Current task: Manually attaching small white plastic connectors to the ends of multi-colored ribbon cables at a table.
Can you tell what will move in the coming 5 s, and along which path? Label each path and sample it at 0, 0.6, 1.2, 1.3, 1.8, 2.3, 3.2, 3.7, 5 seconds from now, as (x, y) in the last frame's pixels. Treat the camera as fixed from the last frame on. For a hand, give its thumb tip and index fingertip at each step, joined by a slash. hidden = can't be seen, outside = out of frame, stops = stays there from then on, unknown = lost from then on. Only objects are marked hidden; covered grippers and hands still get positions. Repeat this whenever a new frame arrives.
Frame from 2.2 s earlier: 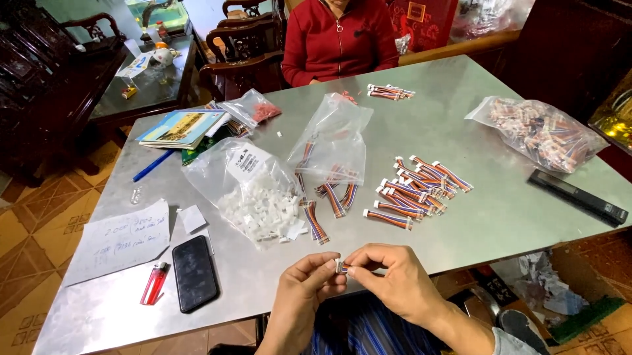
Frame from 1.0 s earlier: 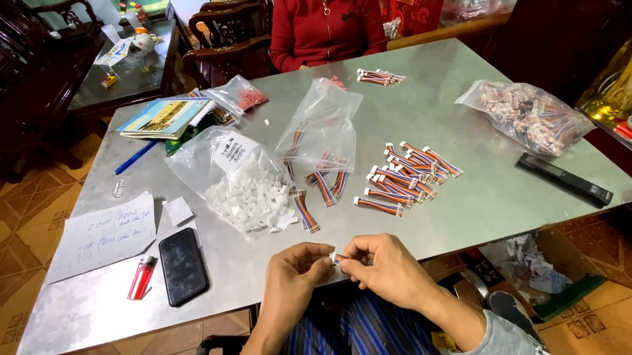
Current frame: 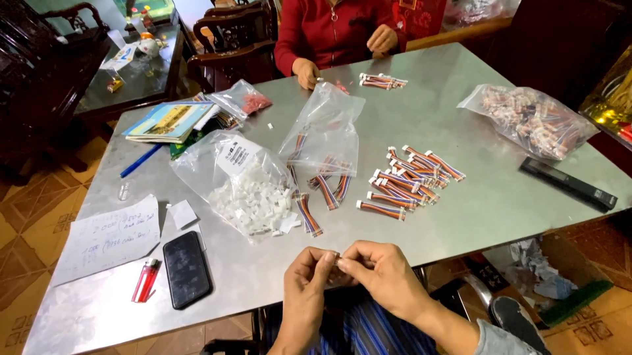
multi-colored ribbon cable: (348, 264) (384, 207) (395, 203) stops
multi-colored ribbon cable: (310, 215) (313, 214) (340, 226) (343, 229) (353, 265) (358, 288) (362, 244) (363, 244) (354, 258)
small white plastic connector: (336, 259) (359, 202) (368, 195) stops
left hand: (332, 252)/(337, 263) (315, 230)/(302, 230) (339, 249)/(323, 248) (343, 252)/(325, 251) (342, 269)/(334, 257) (340, 261)/(338, 267) (321, 232)/(310, 225) (307, 228)/(313, 222) (331, 250)/(337, 247)
right hand: (337, 263)/(340, 273) (373, 227)/(376, 212) (337, 247)/(336, 248) (337, 249)/(341, 257) (339, 257)/(351, 266) (337, 274)/(353, 280) (352, 243)/(352, 250) (354, 244)/(356, 253) (346, 256)/(346, 267)

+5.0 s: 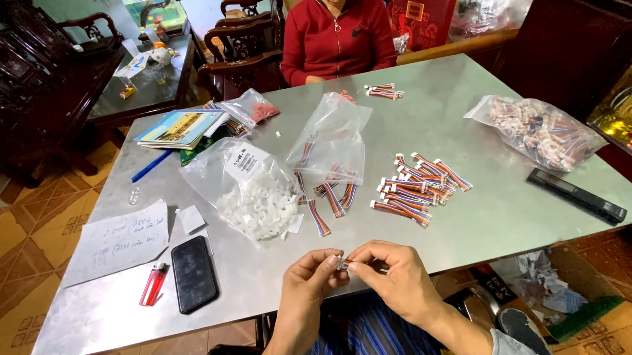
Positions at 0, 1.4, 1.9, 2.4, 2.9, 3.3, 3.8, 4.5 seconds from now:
multi-colored ribbon cable: (359, 266) (363, 270) (356, 271) (357, 271) (394, 208) (399, 204) stops
multi-colored ribbon cable: (319, 218) (319, 218) (319, 218) (319, 218) (315, 214) (317, 229) (349, 245) (357, 271)
small white plastic connector: (339, 262) (345, 265) (341, 268) (345, 267) (373, 203) (377, 199) stops
left hand: (336, 258)/(343, 255) (343, 267)/(348, 260) (337, 261)/(345, 259) (341, 260)/(343, 271) (338, 241)/(330, 229) (306, 241)/(309, 229) (351, 269)/(334, 255) (358, 295)/(340, 264)
right hand: (351, 265)/(351, 275) (349, 270)/(355, 282) (351, 269)/(356, 279) (348, 270)/(347, 279) (398, 204)/(394, 199) (406, 210)/(401, 202) (349, 256)/(350, 264) (347, 261)/(355, 269)

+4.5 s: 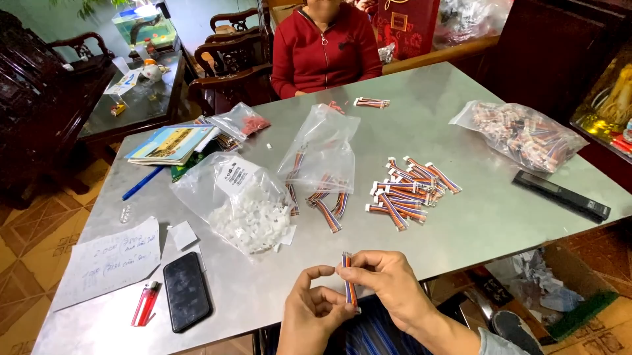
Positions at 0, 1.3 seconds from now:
left hand: (352, 305)/(334, 274) (334, 266)/(332, 278)
right hand: (340, 271)/(348, 279) (338, 276)/(337, 286)

